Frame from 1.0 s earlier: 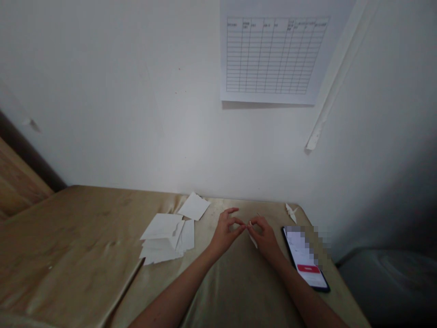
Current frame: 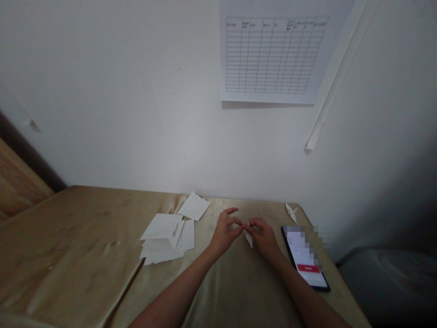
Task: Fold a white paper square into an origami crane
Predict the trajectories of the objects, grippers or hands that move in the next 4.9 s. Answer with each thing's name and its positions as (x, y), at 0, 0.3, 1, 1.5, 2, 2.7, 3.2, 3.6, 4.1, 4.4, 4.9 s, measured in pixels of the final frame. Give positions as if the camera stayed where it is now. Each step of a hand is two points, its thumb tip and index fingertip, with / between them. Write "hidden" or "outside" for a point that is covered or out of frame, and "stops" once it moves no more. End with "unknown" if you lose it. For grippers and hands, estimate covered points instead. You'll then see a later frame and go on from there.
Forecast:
white origami crane: (249, 234) (247, 234) (249, 233) (243, 226) (245, 222) (243, 228) (241, 228) (242, 229) (243, 231) (243, 229) (242, 226)
left hand: (244, 227)/(243, 226) (244, 226)/(242, 227) (243, 226)/(243, 226) (237, 218)/(236, 219) (237, 218)/(236, 218) (236, 225)/(235, 226) (236, 225)/(236, 226) (238, 229)/(238, 229) (238, 230)/(237, 230) (237, 228)/(237, 228) (236, 225)/(237, 227)

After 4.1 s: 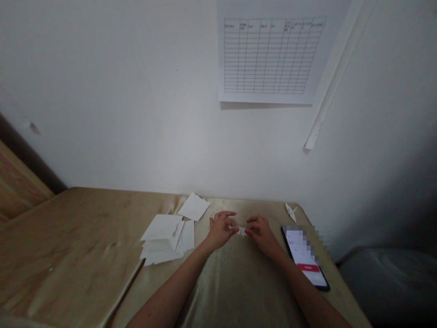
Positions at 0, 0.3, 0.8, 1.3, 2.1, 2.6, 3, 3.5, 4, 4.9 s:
white origami crane: (242, 231) (242, 229) (242, 226) (242, 228) (242, 226) (241, 227) (249, 215) (276, 210) (282, 211) (284, 210)
left hand: (238, 230)/(237, 230) (237, 228)/(237, 228) (236, 225)/(236, 227) (235, 226)/(236, 228) (234, 223)/(235, 224) (233, 225)/(234, 225) (233, 223)/(230, 219) (234, 225)/(232, 221) stops
right hand: (247, 230)/(246, 234) (248, 228)/(247, 232) (250, 226)/(249, 229) (250, 228)/(249, 231) (250, 226)/(249, 228) (249, 227)/(248, 228) (259, 220)/(256, 220) (278, 215)/(278, 213) (286, 216)/(285, 216) (290, 216)/(290, 218)

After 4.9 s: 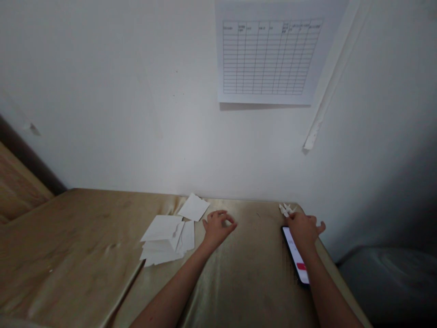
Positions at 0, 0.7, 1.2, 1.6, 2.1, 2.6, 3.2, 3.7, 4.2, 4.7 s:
white paper square: (193, 208) (193, 208) (194, 206) (192, 205) (199, 206) (204, 208) (204, 207) (205, 203) (214, 201) (243, 216)
small stack of white paper squares: (195, 208) (195, 208) (195, 206) (194, 206) (200, 207) (205, 207) (206, 207) (207, 207) (213, 204) (213, 203)
left hand: (235, 225)/(232, 224) (231, 228)/(228, 217) (203, 213)/(201, 213) (199, 210)/(198, 211) (205, 215)/(203, 215) (203, 223)/(207, 215) (202, 217)/(206, 218) (201, 212)/(202, 213) (207, 206)/(208, 208) (234, 225)/(235, 227)
right hand: (289, 216)/(289, 218) (243, 236)/(244, 222) (244, 237)/(244, 222) (244, 237)/(244, 222) (244, 237)/(244, 222) (244, 237)/(244, 222) (244, 237)/(244, 222) (244, 237)/(244, 222) (245, 237)/(244, 222) (252, 225)/(248, 215)

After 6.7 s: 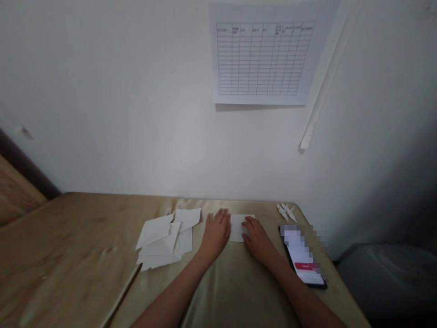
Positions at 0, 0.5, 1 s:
left hand: (228, 225)/(230, 216) (237, 232)/(238, 219) (237, 232)/(232, 216)
right hand: (246, 234)/(242, 224) (243, 233)/(241, 219) (254, 226)/(254, 215)

